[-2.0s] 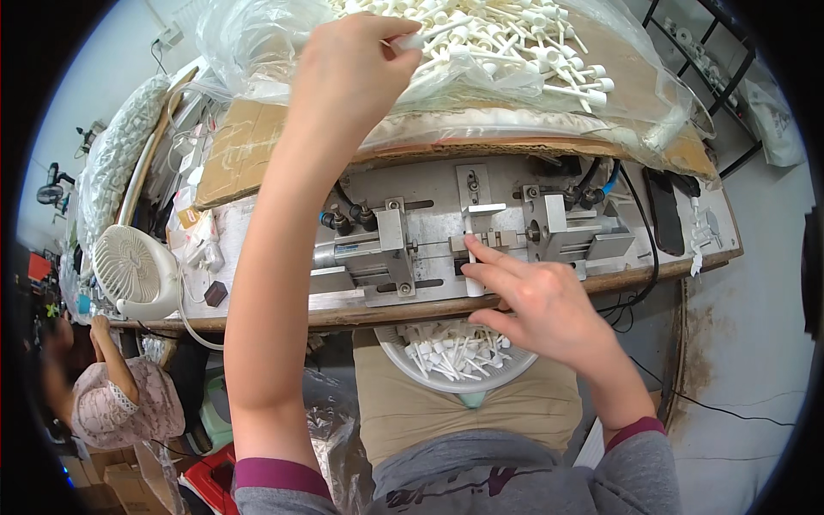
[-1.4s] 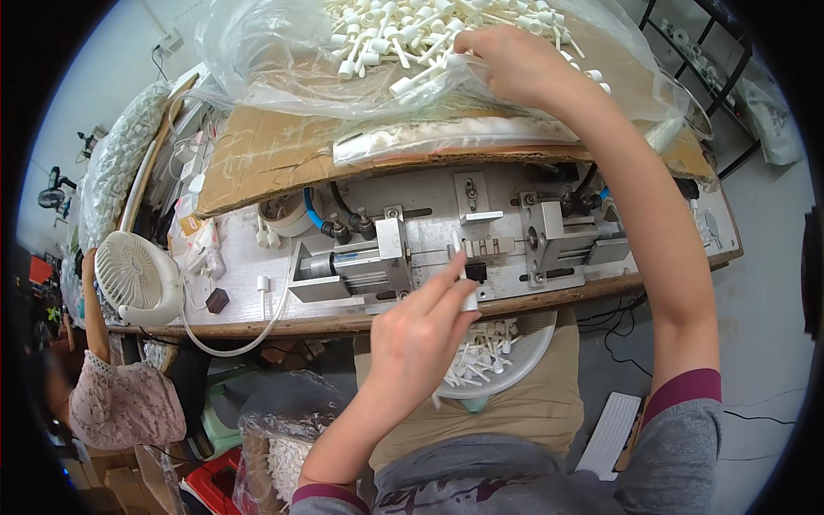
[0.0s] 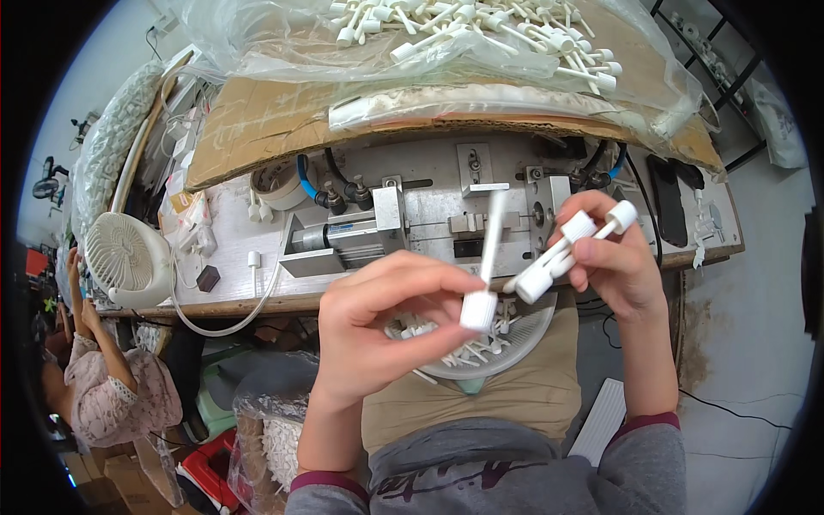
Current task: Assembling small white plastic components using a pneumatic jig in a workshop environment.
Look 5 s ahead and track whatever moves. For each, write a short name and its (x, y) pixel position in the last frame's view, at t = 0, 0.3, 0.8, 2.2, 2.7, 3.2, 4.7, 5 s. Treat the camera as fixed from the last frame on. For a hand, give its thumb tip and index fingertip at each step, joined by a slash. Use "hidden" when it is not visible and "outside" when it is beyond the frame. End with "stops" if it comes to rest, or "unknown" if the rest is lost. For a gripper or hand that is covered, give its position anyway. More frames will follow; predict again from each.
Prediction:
bunch of white plastic stemmed caps: (570, 250) (589, 232) (549, 282) (620, 244) (626, 241) (528, 239) hidden hidden
white plastic cap with stem: (485, 273) (469, 232) (469, 237) hidden hidden hidden hidden hidden
white plastic cap with stem: hidden hidden hidden (513, 307) (480, 206) (467, 217) hidden hidden
round white plastic basket: (479, 345) (479, 345) (479, 345) (479, 345) (479, 345) (479, 345) (444, 344) (444, 332)
left hand: (465, 316)/(480, 274) (464, 297)/(473, 271) (506, 308)/(505, 269) (505, 353)/(508, 318) (498, 278)/(486, 265) (474, 296)/(468, 276) (456, 331)/(446, 321) (468, 337)/(458, 311)
right hand: (573, 244)/(560, 212) (583, 238)/(586, 201) (547, 294)/(549, 261) (617, 233)/(600, 218) (670, 253)/(606, 198) (528, 281)/(533, 253) (497, 334)/(478, 311) (483, 357)/(477, 327)

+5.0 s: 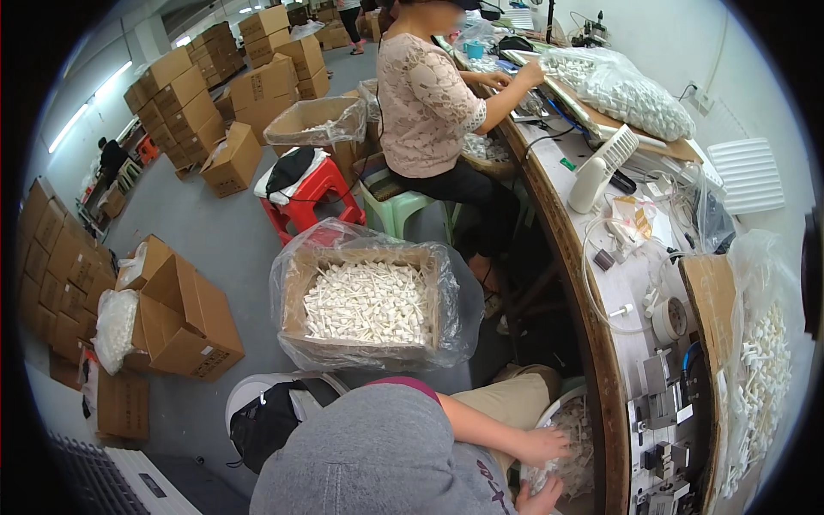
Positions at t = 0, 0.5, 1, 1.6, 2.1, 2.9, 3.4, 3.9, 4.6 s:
left hand: (541, 467)/(564, 456) (517, 465)/(524, 462) outside outside unknown
right hand: (528, 482)/(552, 473) (518, 485)/(529, 480) (511, 484)/(521, 481) stops

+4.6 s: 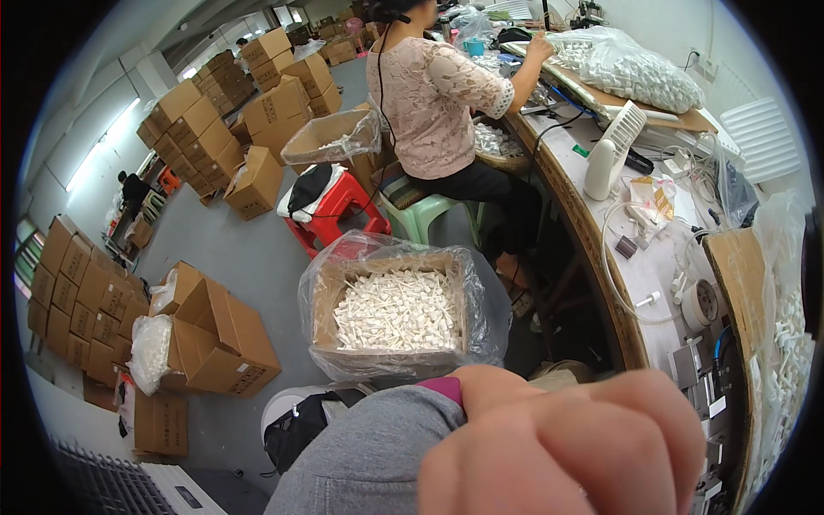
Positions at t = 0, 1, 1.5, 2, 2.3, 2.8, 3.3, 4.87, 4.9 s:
round white plastic basket: hidden hidden (586, 455) (574, 464) (592, 471) stops
left hand: outside outside (517, 514)/outside outside outside outside outside/(596, 514) (662, 464)/(675, 461) (662, 464)/(675, 461)
right hand: (543, 489)/(557, 480) (538, 492)/(549, 483) (538, 489)/(550, 482) (533, 486)/(547, 480) (658, 507)/(671, 500) unknown

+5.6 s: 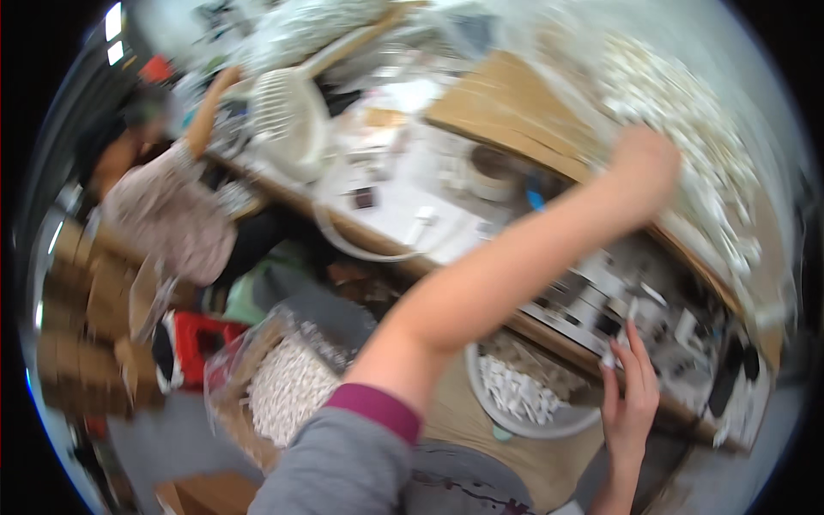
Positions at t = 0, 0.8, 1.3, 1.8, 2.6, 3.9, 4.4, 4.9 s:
white plastic cap with stem: hidden hidden (654, 297) (625, 311) (635, 291) (631, 303) (621, 298) (564, 365)
white plastic cap with stem: hidden hidden hidden hidden hidden hidden (692, 310) (620, 302)
left hand: (652, 173)/(655, 166) (691, 275)/(690, 256) (633, 345)/(647, 319) (597, 364)/(599, 348) (608, 346)/(610, 336) (613, 355)/(616, 345) (589, 349)/(594, 343) (716, 200)/(721, 184)
right hand: (611, 367)/(619, 348) (611, 349)/(616, 321) (606, 366)/(616, 344) (730, 287)/(733, 264) (722, 264)/(720, 233) (749, 259)/(750, 237) (677, 336)/(695, 316) (604, 366)/(611, 344)

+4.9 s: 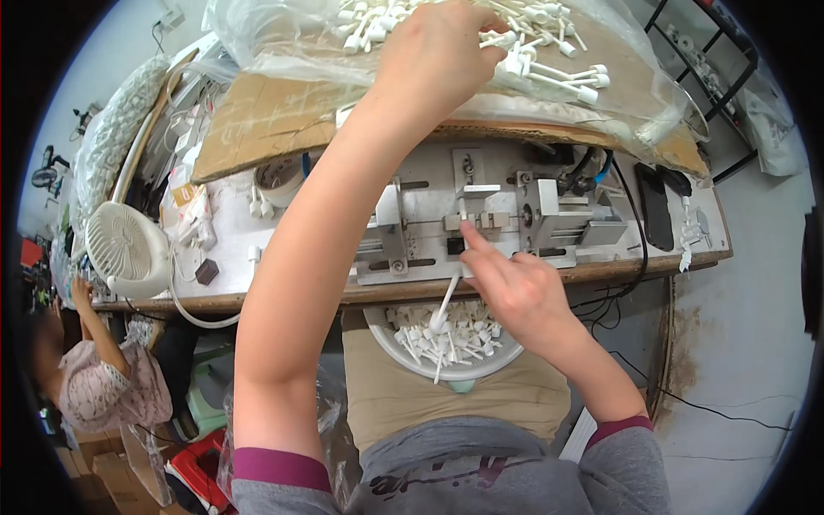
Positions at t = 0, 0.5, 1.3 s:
white plastic cap with stem: (497, 41) (531, 103) (461, 295)
left hand: (502, 50)/(504, 30) (533, 122)/(543, 94) (454, 327)/(470, 302)
right hand: (489, 285)/(479, 261) (479, 275)/(481, 253) (494, 49)/(508, 50)

